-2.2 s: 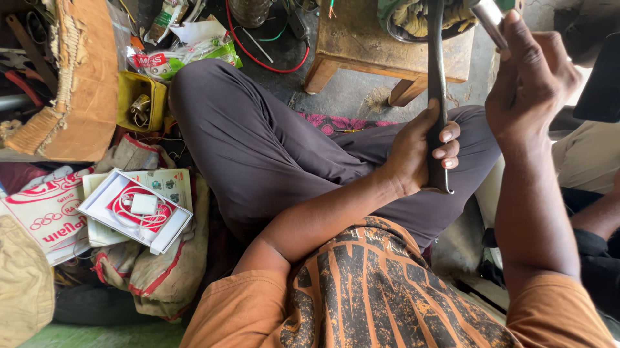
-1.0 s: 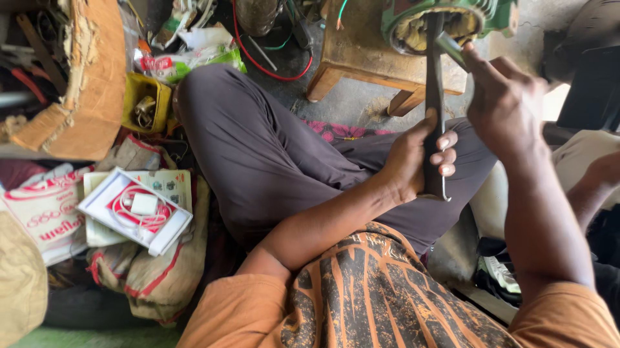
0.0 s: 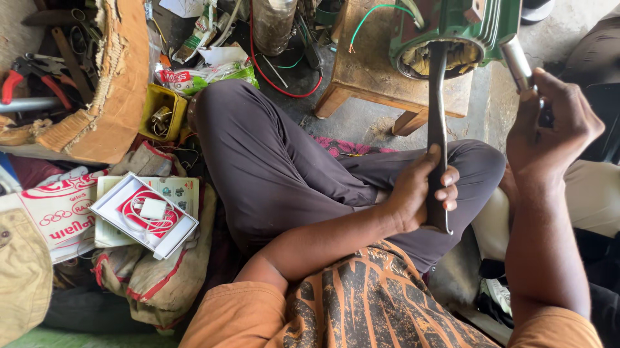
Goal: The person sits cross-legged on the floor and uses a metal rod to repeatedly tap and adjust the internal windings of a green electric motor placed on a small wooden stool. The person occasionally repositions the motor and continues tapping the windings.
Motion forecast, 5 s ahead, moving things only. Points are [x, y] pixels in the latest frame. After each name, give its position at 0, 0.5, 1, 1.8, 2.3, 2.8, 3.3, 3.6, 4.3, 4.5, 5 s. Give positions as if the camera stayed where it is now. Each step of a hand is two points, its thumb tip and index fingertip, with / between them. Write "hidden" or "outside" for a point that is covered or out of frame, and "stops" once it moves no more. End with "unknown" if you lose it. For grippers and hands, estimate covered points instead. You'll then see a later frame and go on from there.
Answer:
long flat dark metal bar: [437, 135] [438, 128] [420, 125] [427, 132] [437, 139] [438, 126] [442, 126] [443, 126] stops
shiny steel rod with cylindrical head: [521, 72] [522, 51] [490, 43] [462, 79] [551, 67] [532, 88] [529, 91] [526, 90] [471, 82] [471, 83] [480, 86]
left hand: [434, 146]/[441, 162] [430, 132]/[440, 148] [415, 134]/[420, 152] [417, 135]/[427, 153] [436, 159]/[440, 175] [435, 132]/[447, 147] [441, 134]/[450, 149] [440, 132]/[451, 147] stops
right hand: [536, 95]/[537, 83] [550, 74]/[538, 49] [532, 60]/[519, 49] [490, 81]/[464, 70] [566, 86]/[572, 63] [541, 107]/[553, 94] [537, 106]/[545, 92] [537, 107]/[539, 89] [492, 99]/[482, 82] [492, 101]/[481, 83] [500, 110]/[490, 88]

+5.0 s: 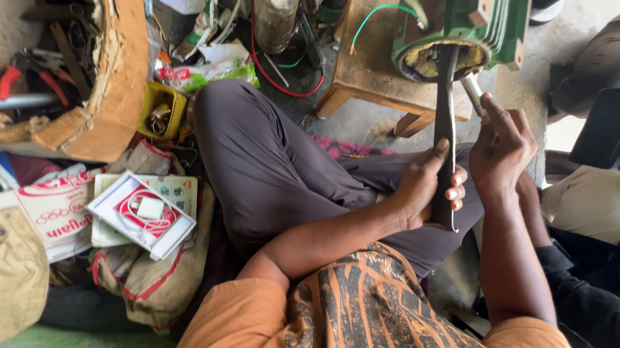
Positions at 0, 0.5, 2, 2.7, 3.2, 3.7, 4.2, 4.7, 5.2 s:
long flat dark metal bar: [445, 135] [443, 136] [442, 137] [443, 137] [438, 139] [435, 138] [418, 137] [433, 147] [442, 142]
shiny steel rod with cylindrical head: [477, 99] [479, 101] [462, 100] [462, 99] [459, 104] [532, 82] [512, 63] [519, 73] [509, 78]
left hand: [442, 142]/[452, 156] [442, 141]/[453, 155] [441, 142]/[451, 157] [443, 141]/[454, 160] [438, 140]/[448, 157] [427, 144]/[438, 163] [409, 144]/[417, 161] [423, 152]/[435, 170] [441, 146]/[449, 161]
right hand: [495, 122]/[486, 100] [497, 127]/[491, 104] [479, 120]/[473, 101] [482, 122]/[473, 102] [476, 123]/[470, 108] [544, 100]/[556, 80] [541, 96]/[542, 78] [547, 102]/[540, 81] [540, 107]/[529, 86]

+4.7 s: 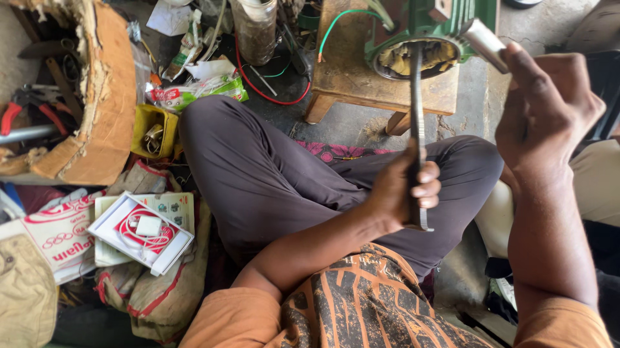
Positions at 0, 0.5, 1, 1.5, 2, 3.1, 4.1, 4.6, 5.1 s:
long flat dark metal bar: [418, 135] [426, 130] [426, 131] [425, 134] [421, 137] [422, 149] [427, 133] stops
shiny steel rod with cylindrical head: [492, 50] [482, 57] [493, 57] [457, 53] [488, 66] [461, 86] [452, 89] [467, 79] [447, 87]
left hand: [408, 141]/[421, 159] [425, 134]/[435, 149] [421, 136]/[432, 157] [417, 144]/[427, 162] [416, 147]/[426, 165] [415, 174]/[426, 197] [425, 139]/[439, 153] stops
right hand: [526, 78]/[513, 56] [519, 84]/[501, 63] [510, 87]/[497, 63] [489, 81]/[467, 66] [519, 92]/[507, 69] [485, 104]/[477, 89] [472, 106]/[465, 93] [495, 105]/[484, 84] [471, 108]/[461, 95]

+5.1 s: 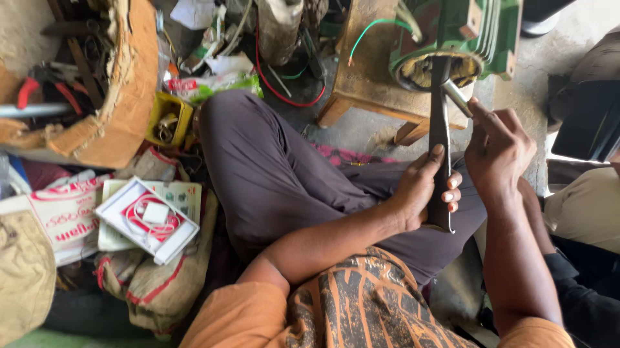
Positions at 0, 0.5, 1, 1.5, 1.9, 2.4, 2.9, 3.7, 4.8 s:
shiny steel rod with cylindrical head: [460, 101] [511, 84] [462, 93] [457, 96] [506, 78] [460, 94] [522, 69] [481, 81] [510, 69]
left hand: [439, 148]/[446, 164] [443, 145]/[449, 165] [438, 143]/[446, 162] [429, 145]/[438, 165] [434, 141]/[443, 156] [427, 145]/[435, 162] [436, 140]/[444, 158] [432, 152]/[441, 170] [442, 149]/[450, 165]
right hand: [482, 123]/[474, 109] [531, 103]/[529, 85] [491, 115]/[478, 104] [484, 113]/[467, 99] [531, 100]/[525, 83] [486, 104]/[471, 92] [552, 92]/[540, 71] [506, 99]/[496, 84] [536, 90]/[526, 73]

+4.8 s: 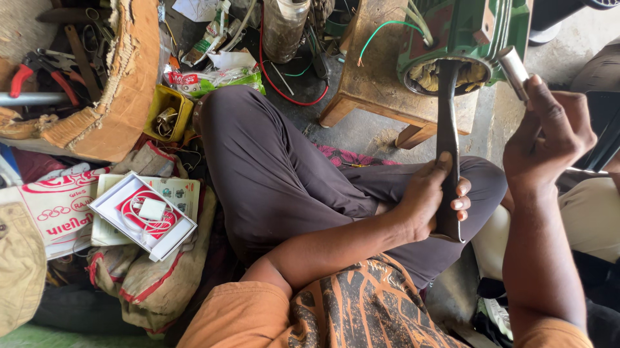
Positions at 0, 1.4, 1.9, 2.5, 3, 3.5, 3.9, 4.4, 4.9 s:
long flat dark metal bar: [447, 149] [443, 151] [441, 153] [436, 150] [441, 162] [443, 163] [440, 151] [443, 148] [436, 147]
shiny steel rod with cylindrical head: [517, 77] [498, 83] [519, 82] [548, 96] [545, 142] [551, 138] [527, 148] [553, 121] [461, 92]
left hand: [445, 154]/[452, 170] [438, 155]/[446, 175] [436, 157]/[445, 175] [428, 158]/[438, 178] [434, 180]/[449, 196] [437, 178]/[449, 198] [434, 157]/[447, 174] [436, 154]/[446, 170] [429, 148]/[437, 170]
right hand: [541, 99]/[533, 82] [527, 101]/[515, 91] [544, 106]/[532, 90] [565, 118]/[580, 101] [554, 164]/[590, 150] [554, 160]/[581, 146] [538, 173]/[558, 151] [565, 146]/[564, 126] [492, 112]/[475, 101]

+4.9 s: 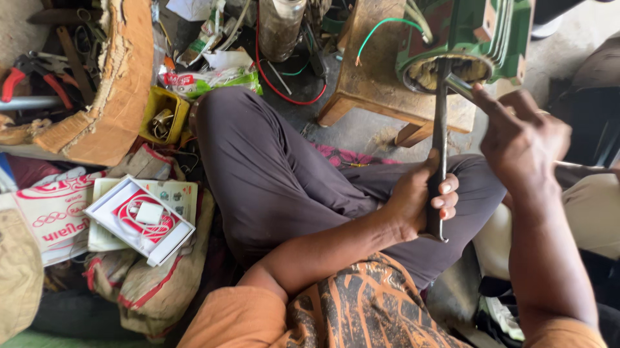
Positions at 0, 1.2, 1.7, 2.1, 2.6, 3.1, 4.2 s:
long flat dark metal bar: [439, 147] [440, 157] [440, 150] [439, 157] [437, 164] [441, 190] [415, 226]
shiny steel rod with cylindrical head: [465, 91] [467, 94] [534, 77] [485, 84] [475, 99] [457, 172] [418, 198]
left hand: [432, 148]/[441, 171] [438, 153]/[448, 185] [435, 153]/[444, 170] [434, 158]/[442, 179] [429, 177]/[437, 211] [451, 230]/[441, 240] [474, 117]/[435, 87]
right hand: [496, 112]/[479, 100] [494, 102]/[483, 94] [548, 107]/[541, 94] [517, 101]/[508, 92] [496, 120]/[489, 110] [444, 196]/[456, 162] [415, 227]/[407, 194]

